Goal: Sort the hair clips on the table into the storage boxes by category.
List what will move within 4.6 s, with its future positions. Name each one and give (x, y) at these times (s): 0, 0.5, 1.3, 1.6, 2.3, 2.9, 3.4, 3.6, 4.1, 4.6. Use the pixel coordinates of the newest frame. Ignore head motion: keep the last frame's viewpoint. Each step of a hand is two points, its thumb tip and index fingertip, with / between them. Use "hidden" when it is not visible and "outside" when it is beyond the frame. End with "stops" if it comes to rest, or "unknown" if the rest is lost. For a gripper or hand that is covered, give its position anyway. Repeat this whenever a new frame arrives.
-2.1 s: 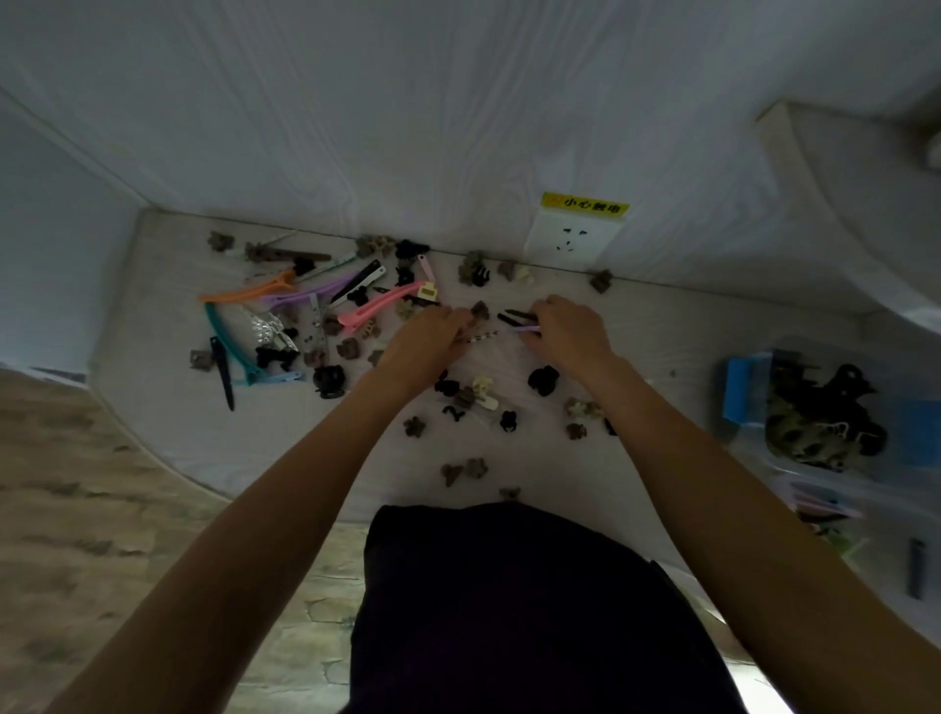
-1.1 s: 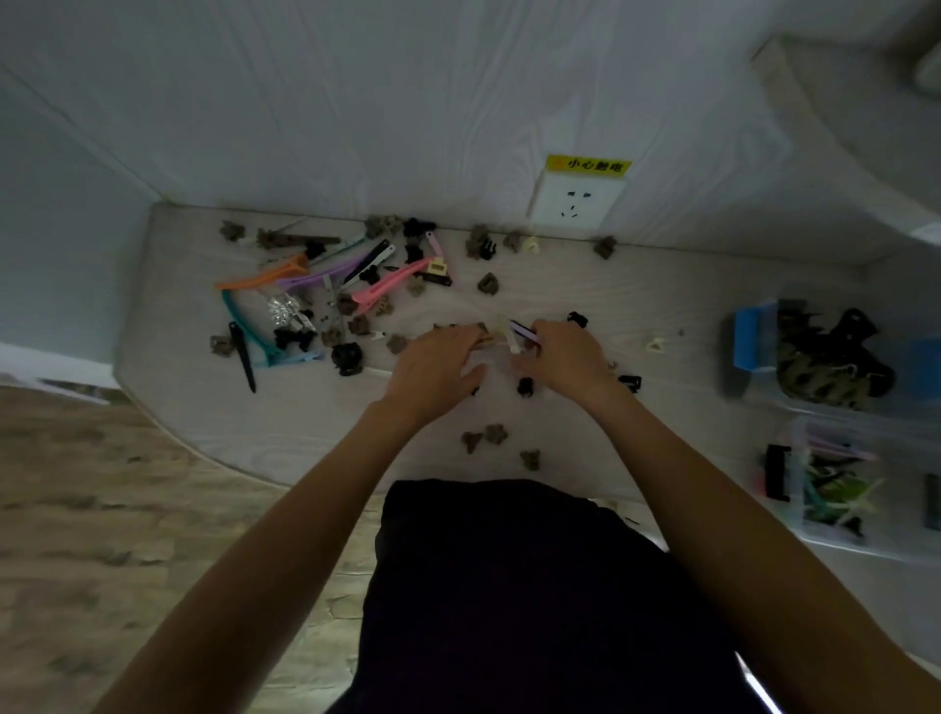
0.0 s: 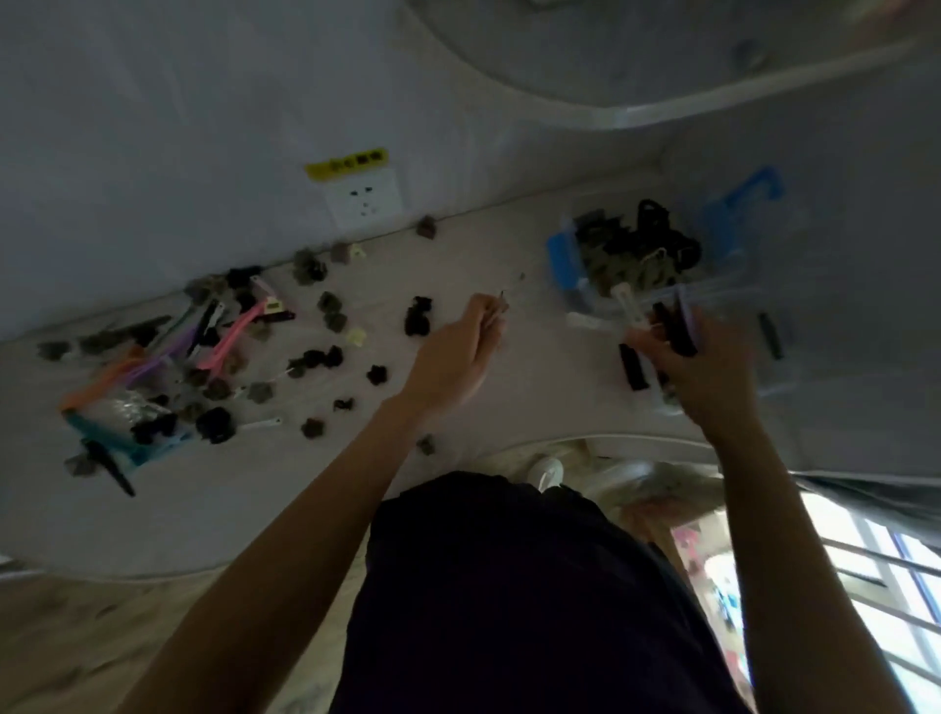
bunch of lilac, black and white hair clips: (675, 324) (738, 351) (700, 345) stops
thin brown hair clips: (496, 309) (707, 339) hidden hidden hidden hidden hidden hidden hidden hidden
long pink hair clip: (231, 337) (231, 337) (231, 337) (231, 337) (231, 337) (231, 337) (243, 322) (250, 330) (148, 318) (206, 329)
bunch of black and white hair clips: hidden hidden hidden hidden hidden (244, 294) (287, 309) (268, 294) (232, 319) (257, 331)
left hand: (499, 318)/(494, 307) (695, 340)/(688, 323) (457, 382)/(462, 366) (277, 460)/(264, 428) (236, 434)/(252, 430) (202, 350)/(206, 345) (229, 329)/(228, 317) (241, 328)/(234, 320) (157, 329)/(144, 301) (212, 343)/(201, 319)
right hand: (632, 333)/(648, 332) (735, 351)/(741, 333) (585, 377)/(570, 352) (388, 467)/(359, 428) (287, 390)/(281, 378) (272, 286)/(277, 276) (301, 307)/(330, 294) (298, 300)/(312, 294) (264, 317)/(274, 298) (284, 333)/(302, 325)

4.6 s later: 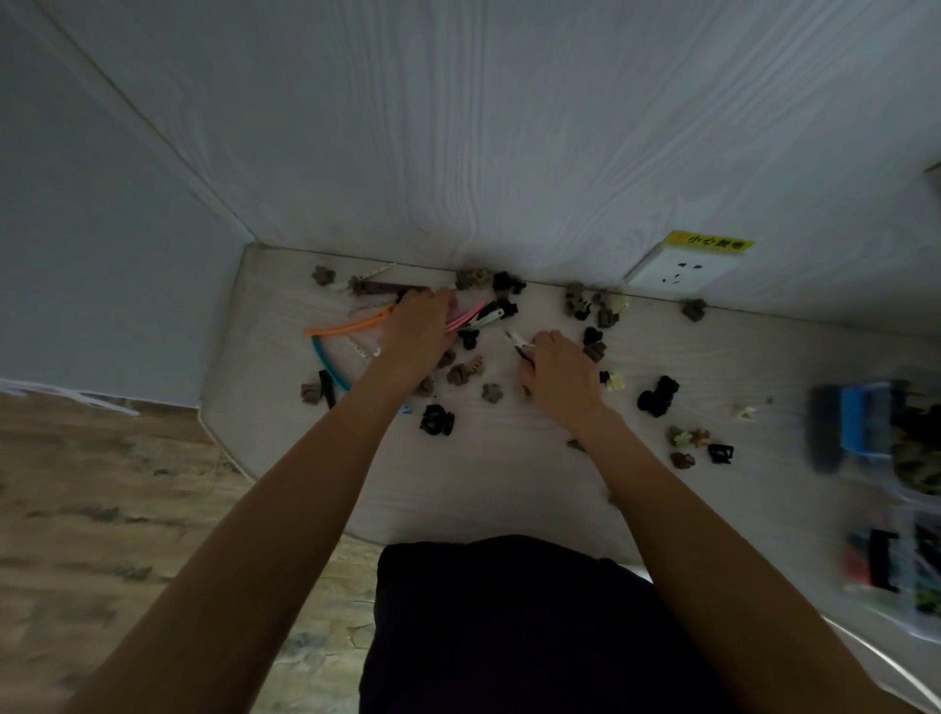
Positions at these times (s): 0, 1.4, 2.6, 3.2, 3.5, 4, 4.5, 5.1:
long pink hair clip: (460, 318) (517, 330) (911, 562) (862, 568) (914, 594) (914, 594) hidden hidden
long purple hair clip: hidden (535, 333) outside (926, 531) (920, 533) (920, 533) hidden hidden
bunch of black and white hair clips: (520, 347) (705, 419) outside outside outside hidden hidden hidden
long teal hair clip: (328, 364) (328, 364) (328, 364) (328, 364) (328, 364) (328, 364) (405, 372) (441, 403)
long black hair clip: (326, 389) (326, 389) (326, 389) (326, 389) (326, 389) (326, 389) (390, 386) (429, 420)
light blue hair clip: (389, 418) (389, 418) (389, 418) (389, 418) (389, 418) (389, 418) (389, 418) (481, 413)
black claw clip: (437, 420) (437, 420) (437, 420) (437, 420) (437, 420) (437, 420) (479, 422) (530, 426)
left hand: (454, 330)/(451, 303) (542, 353)/(531, 353) outside outside (881, 529)/(882, 511) (369, 437)/(312, 403) (406, 400)/(392, 353) (425, 398)/(439, 376)
right hand: (526, 352)/(537, 349) (685, 401)/(667, 435) outside outside outside/(916, 546) (502, 461)/(488, 420) (462, 414)/(439, 379) (507, 408)/(501, 394)

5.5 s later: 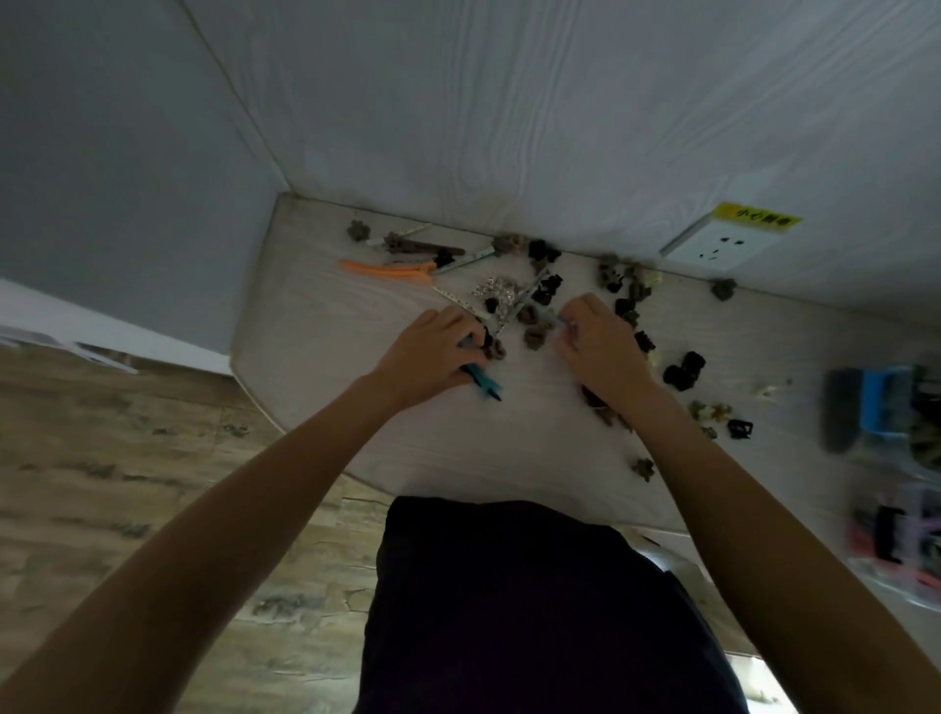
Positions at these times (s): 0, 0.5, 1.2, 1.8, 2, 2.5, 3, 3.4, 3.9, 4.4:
long teal hair clip: (478, 375) (494, 328) (486, 343) (456, 301) (402, 259) (405, 256) (386, 283) (383, 282) (385, 284) (368, 228)
long orange hair clip: (390, 271) (390, 271) (390, 271) (390, 271) (390, 271) (416, 273) (409, 296) (403, 289) hidden hidden
long black hair clip: (482, 384) (487, 376) hidden hidden hidden hidden hidden (379, 294) (372, 269) (365, 242)
light blue hair clip: (556, 318) (539, 290) (536, 302) (548, 235) (470, 200) (439, 226) (437, 204) (368, 206) (361, 215) hidden
left hand: (474, 383)/(478, 366) (490, 328)/(487, 318) (473, 350)/(475, 333) (440, 309)/(440, 290) (385, 274)/(381, 253) (403, 273)/(395, 242) (384, 303)/(376, 275) (382, 304)/(378, 273) (381, 301)/(368, 277) (360, 252)/(353, 215)
right hand: (562, 329)/(565, 327) (544, 296)/(554, 279) (542, 310)/(552, 300) (546, 278)/(556, 264) (489, 241)/(492, 225) (477, 252)/(474, 239) (467, 240)/(474, 227) (430, 236)/(417, 199) (429, 260)/(437, 241) (459, 256)/(448, 250)

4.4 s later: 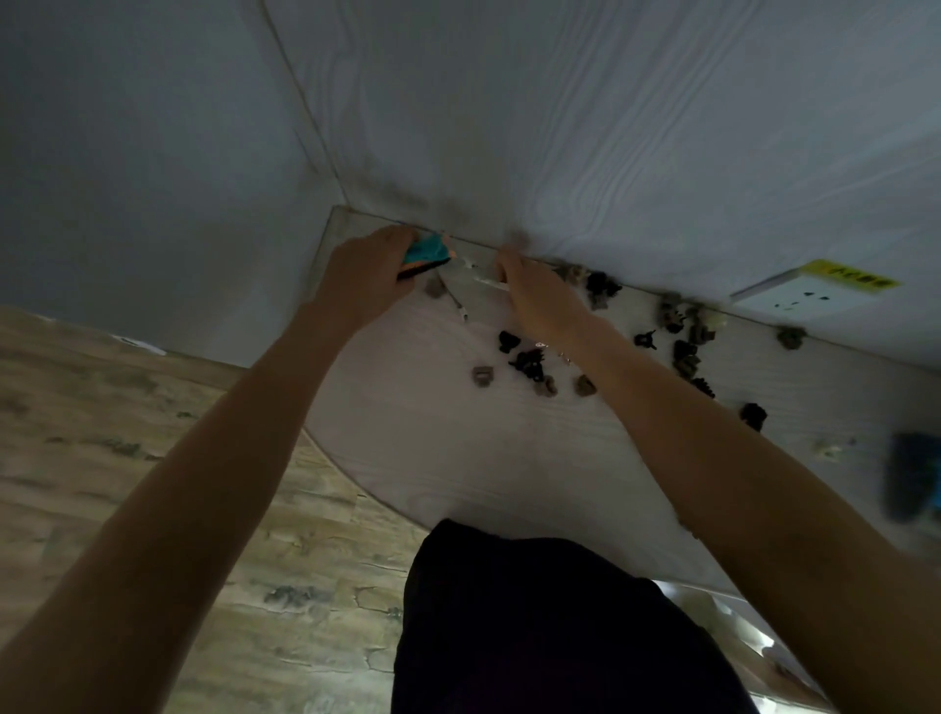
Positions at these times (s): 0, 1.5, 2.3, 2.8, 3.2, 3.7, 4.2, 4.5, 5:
long teal hair clip: (425, 252) (435, 328) outside outside outside outside outside stops
long orange hair clip: hidden (472, 347) outside outside outside outside outside stops
long black hair clip: (422, 268) hidden hidden hidden outside hidden hidden hidden hidden
long brown hair clip: hidden (600, 347) outside outside outside hidden hidden hidden hidden
left hand: (413, 275)/(408, 235) (474, 348)/(460, 364) outside outside outside outside outside outside outside
right hand: (516, 286)/(505, 278) (590, 346)/(590, 351) outside outside outside outside outside outside outside

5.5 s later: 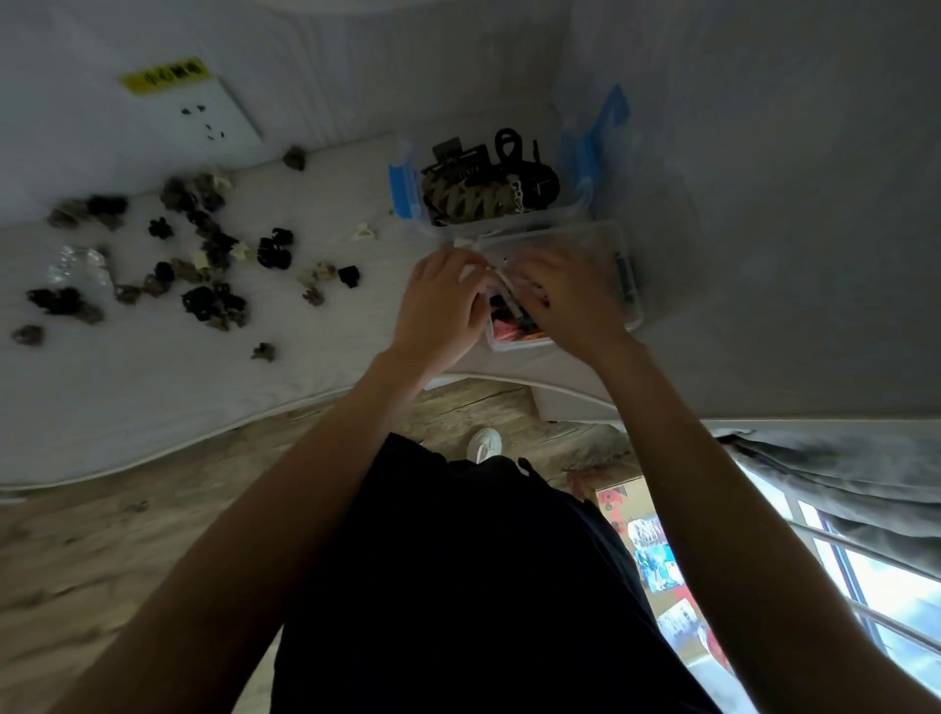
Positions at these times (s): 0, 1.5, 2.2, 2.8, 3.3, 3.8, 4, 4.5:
handful of small black and brown claw clips: hidden (235, 308) (246, 296) (441, 142) (446, 165) hidden hidden hidden
handful of small dark claw clips: hidden hidden (196, 266) (196, 266) (196, 266) (196, 266) (196, 266) (208, 285)
left hand: (482, 293)/(491, 280) (241, 337)/(211, 290) (249, 302)/(243, 266) (435, 162)/(433, 116) (415, 166)/(437, 140) (189, 309)/(147, 262) (213, 322)/(168, 263) (229, 319)/(204, 261)
right hand: (518, 285)/(513, 273) (237, 332)/(257, 273) (254, 295)/(256, 284) (456, 159)/(460, 138) (471, 160)/(467, 139) (283, 302)/(301, 226) (276, 287)/(292, 213) (219, 310)/(240, 260)

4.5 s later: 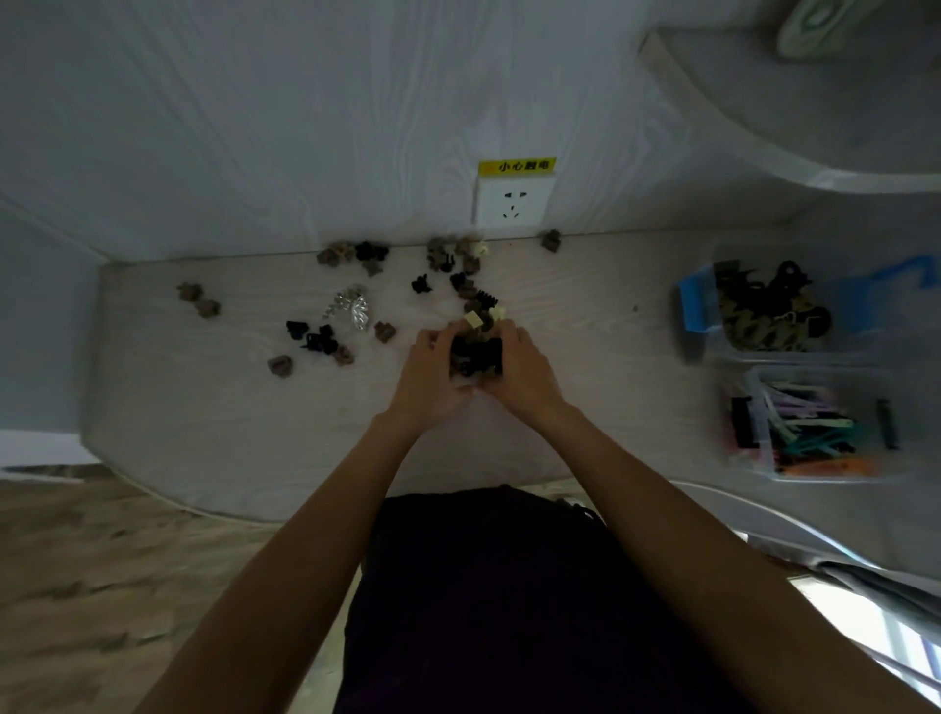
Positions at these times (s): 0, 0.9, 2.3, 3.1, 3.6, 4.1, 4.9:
handful of small dark claw clips: (476, 353) (676, 326) hidden hidden hidden hidden hidden
handful of small black, brown and cream claw clips: hidden (507, 310) (484, 305) (489, 327) (680, 289) (855, 274) hidden
left hand: (477, 386)/(460, 325) (649, 336)/(650, 309) (432, 354)/(399, 303) (483, 350)/(479, 317) (627, 315)/(634, 282) (758, 281)/(774, 256) (583, 297)/(591, 282)
right hand: (470, 376)/(494, 330) (655, 333)/(671, 299) (478, 356)/(474, 272) (488, 356)/(491, 322) (629, 318)/(651, 274) (851, 300)/(838, 264) (679, 287)/(660, 275)

